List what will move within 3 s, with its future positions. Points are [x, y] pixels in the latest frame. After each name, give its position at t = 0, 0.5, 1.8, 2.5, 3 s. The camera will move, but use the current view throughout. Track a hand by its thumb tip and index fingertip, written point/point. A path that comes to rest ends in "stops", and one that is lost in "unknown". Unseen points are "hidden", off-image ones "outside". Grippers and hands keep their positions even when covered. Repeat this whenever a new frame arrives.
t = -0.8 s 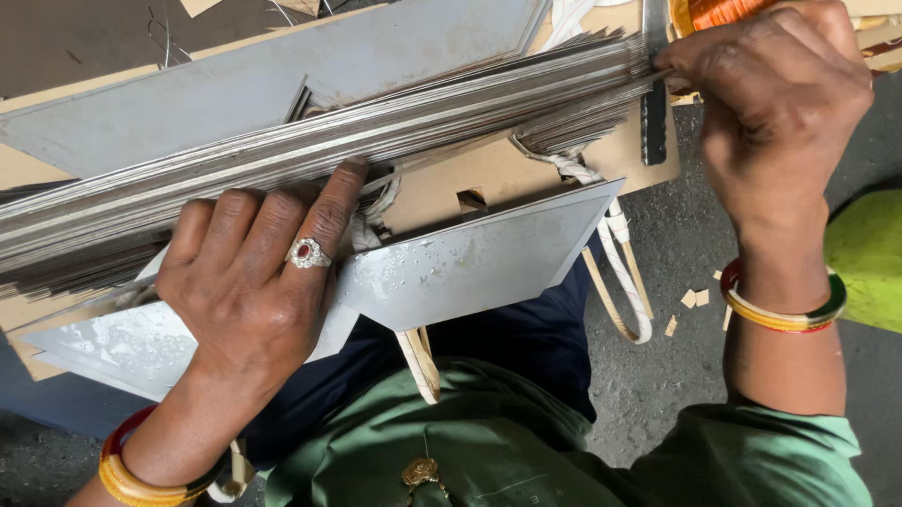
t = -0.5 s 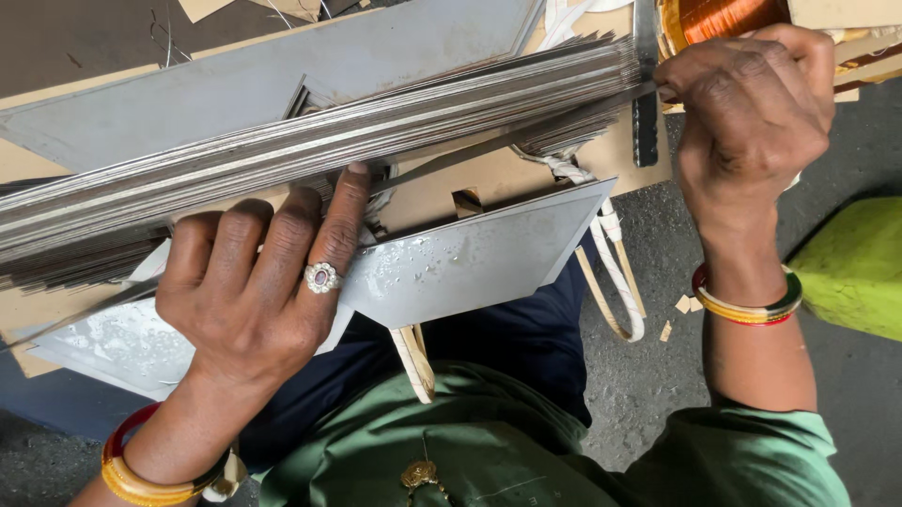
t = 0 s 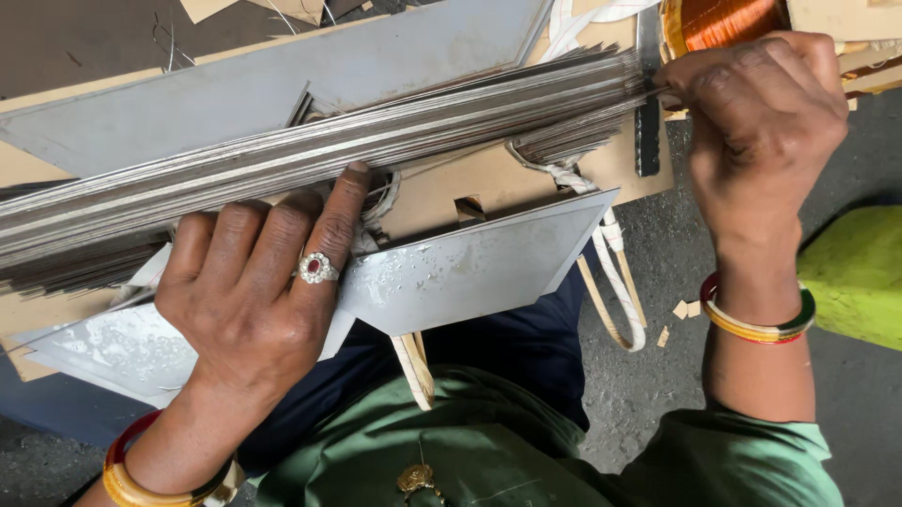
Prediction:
long thin steel lamination strip: [375, 172] [370, 176] [345, 162] [327, 157] [328, 161]
left hand: [333, 205]/[349, 161] [334, 203]/[343, 162] [268, 190]/[261, 181] [146, 217]/[118, 212] [135, 232]/[120, 246]
right hand: [713, 101]/[688, 92] [714, 95]/[686, 91] [692, 118]/[677, 116] [621, 123]/[604, 108] [613, 131]/[583, 120]

